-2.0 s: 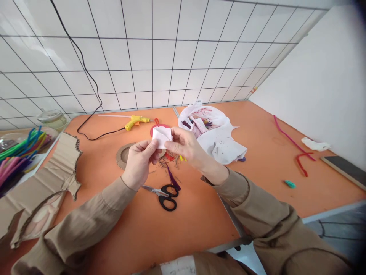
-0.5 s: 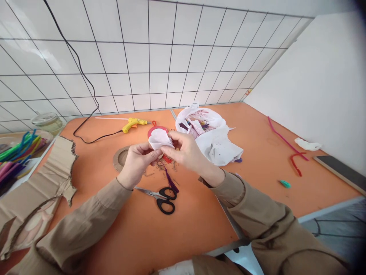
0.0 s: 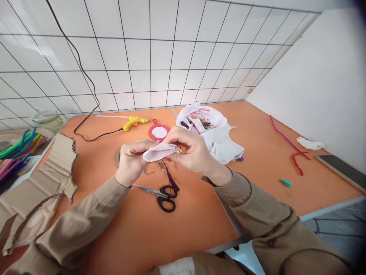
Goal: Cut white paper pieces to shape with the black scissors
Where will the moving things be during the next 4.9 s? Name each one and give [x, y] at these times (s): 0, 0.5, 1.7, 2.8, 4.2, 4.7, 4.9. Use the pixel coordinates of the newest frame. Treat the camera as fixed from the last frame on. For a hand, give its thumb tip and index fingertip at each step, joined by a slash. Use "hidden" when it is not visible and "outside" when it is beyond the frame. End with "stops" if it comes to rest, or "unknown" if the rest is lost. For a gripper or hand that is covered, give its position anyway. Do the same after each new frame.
folded white paper piece: [160, 152] [160, 148] [162, 142] [159, 142] [166, 147] stops
left hand: [164, 150]/[162, 153] [165, 155]/[161, 156] [161, 145]/[168, 145] [164, 141]/[163, 143] [157, 132]/[164, 139] [167, 151]/[167, 148] [171, 151]/[168, 154]
right hand: [159, 155]/[164, 152] [161, 160]/[167, 152] [166, 146]/[174, 148] [166, 143]/[174, 147] [168, 145]/[168, 149] [164, 147]/[168, 148] [166, 146]/[165, 139]

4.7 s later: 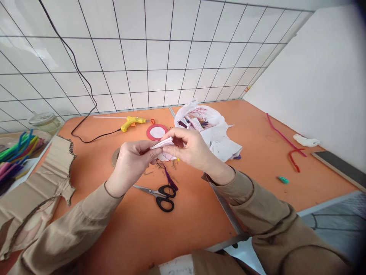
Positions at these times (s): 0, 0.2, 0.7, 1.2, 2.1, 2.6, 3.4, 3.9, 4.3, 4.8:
folded white paper piece: [164, 145] [164, 146] [164, 149] [162, 150] [162, 154] [164, 150] [167, 153] [169, 154] [167, 153] [166, 148]
left hand: [164, 151]/[164, 148] [168, 151]/[165, 154] [164, 150]/[166, 149] [161, 148]/[163, 146] [162, 151]/[165, 150] [164, 150]/[163, 157] [165, 148]/[165, 155] [170, 153]/[165, 153] [167, 151]/[159, 156] [166, 145]/[159, 151]
right hand: [162, 147]/[165, 148] [163, 146]/[162, 139] [168, 140]/[171, 148] [167, 145]/[170, 150] [166, 148]/[165, 152] [169, 147]/[175, 152] [158, 148]/[162, 146] [165, 149]/[170, 154] [162, 150]/[169, 154] [162, 151]/[171, 152]

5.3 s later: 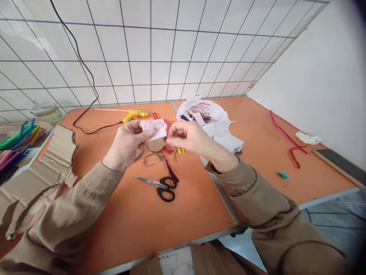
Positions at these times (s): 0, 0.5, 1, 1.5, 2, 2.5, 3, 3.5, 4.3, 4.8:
folded white paper piece: [154, 128] [141, 121] [137, 117] [130, 111] [146, 122] [153, 124] [148, 121] [154, 127] [156, 133] [139, 120]
black-handled scissors: [160, 186] [157, 186] [168, 148] [171, 129] [163, 138] [164, 143] [175, 126] [174, 124] [177, 124] [170, 137]
left hand: [160, 130]/[154, 129] [148, 122]/[144, 120] [145, 118]/[139, 118] [135, 114]/[129, 110] [154, 123]/[148, 121] [159, 126]/[156, 125] [151, 121]/[149, 118] [158, 128]/[155, 125] [170, 141]/[166, 143] [154, 124]/[151, 123]
right hand: [164, 142]/[169, 142] [166, 187]/[160, 189] [183, 156]/[171, 155] [176, 139]/[167, 129] [168, 146]/[157, 141] [168, 149]/[158, 148] [169, 140]/[166, 127] [161, 140]/[167, 126] [166, 142]/[166, 127] [164, 150]/[164, 143]

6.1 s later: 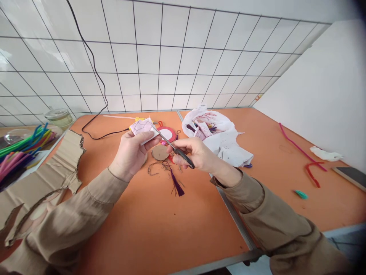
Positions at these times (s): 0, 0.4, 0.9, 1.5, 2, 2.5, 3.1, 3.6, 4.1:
folded white paper piece: [143, 128] [145, 127] [148, 130] [148, 132] [148, 130] [147, 130] [160, 144] [159, 144] [149, 137]
black-handled scissors: [173, 147] [175, 147] [176, 146] [174, 149] [175, 147] [169, 148] [166, 148] [160, 151] [153, 143]
left hand: [155, 131]/[153, 131] [159, 130]/[156, 130] [160, 132]/[159, 136] [163, 135]/[160, 140] [162, 133]/[159, 137] [162, 133]/[159, 138] [176, 148]/[169, 151] [169, 146]/[166, 151] [163, 139]/[157, 142]
right hand: [167, 162]/[172, 157] [169, 160]/[171, 155] [174, 159]/[173, 154] [170, 161]/[172, 158] [171, 161]/[171, 155] unknown

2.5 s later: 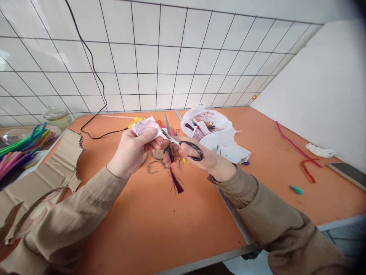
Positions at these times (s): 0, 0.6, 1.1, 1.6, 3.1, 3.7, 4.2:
folded white paper piece: [146, 128] [159, 141] [159, 142] [148, 135] [156, 140] [158, 140] [159, 143]
black-handled scissors: [168, 145] [165, 146] [159, 149] [152, 140] [165, 149] [170, 137] [176, 131]
left hand: [161, 130]/[158, 136] [175, 145]/[168, 148] [168, 144]/[165, 149] [162, 137]/[156, 140] [174, 146]/[170, 150] [173, 142]/[171, 145] [157, 136]/[165, 137]

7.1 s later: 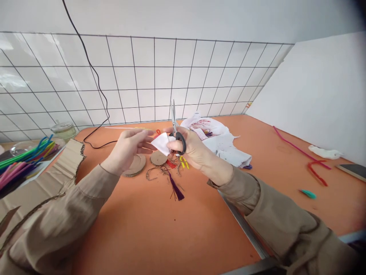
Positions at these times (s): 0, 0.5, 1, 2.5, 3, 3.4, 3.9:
folded white paper piece: [161, 143] [163, 147] [163, 142] [160, 144] [159, 143] [151, 137] [148, 136]
black-handled scissors: [176, 132] [173, 133] [172, 134] [170, 139] [171, 135] [174, 138] [175, 147]
left hand: [152, 130]/[157, 136] [164, 142]/[164, 153] [165, 141]/[165, 151] [168, 152]/[168, 149] [170, 151]/[170, 144] [161, 142]/[161, 142] [156, 140]/[145, 147]
right hand: [166, 146]/[165, 132] [166, 149]/[163, 137] [164, 151]/[162, 132] [168, 157]/[157, 137] [166, 156]/[158, 135] [169, 154]/[163, 142] [172, 159]/[174, 159]

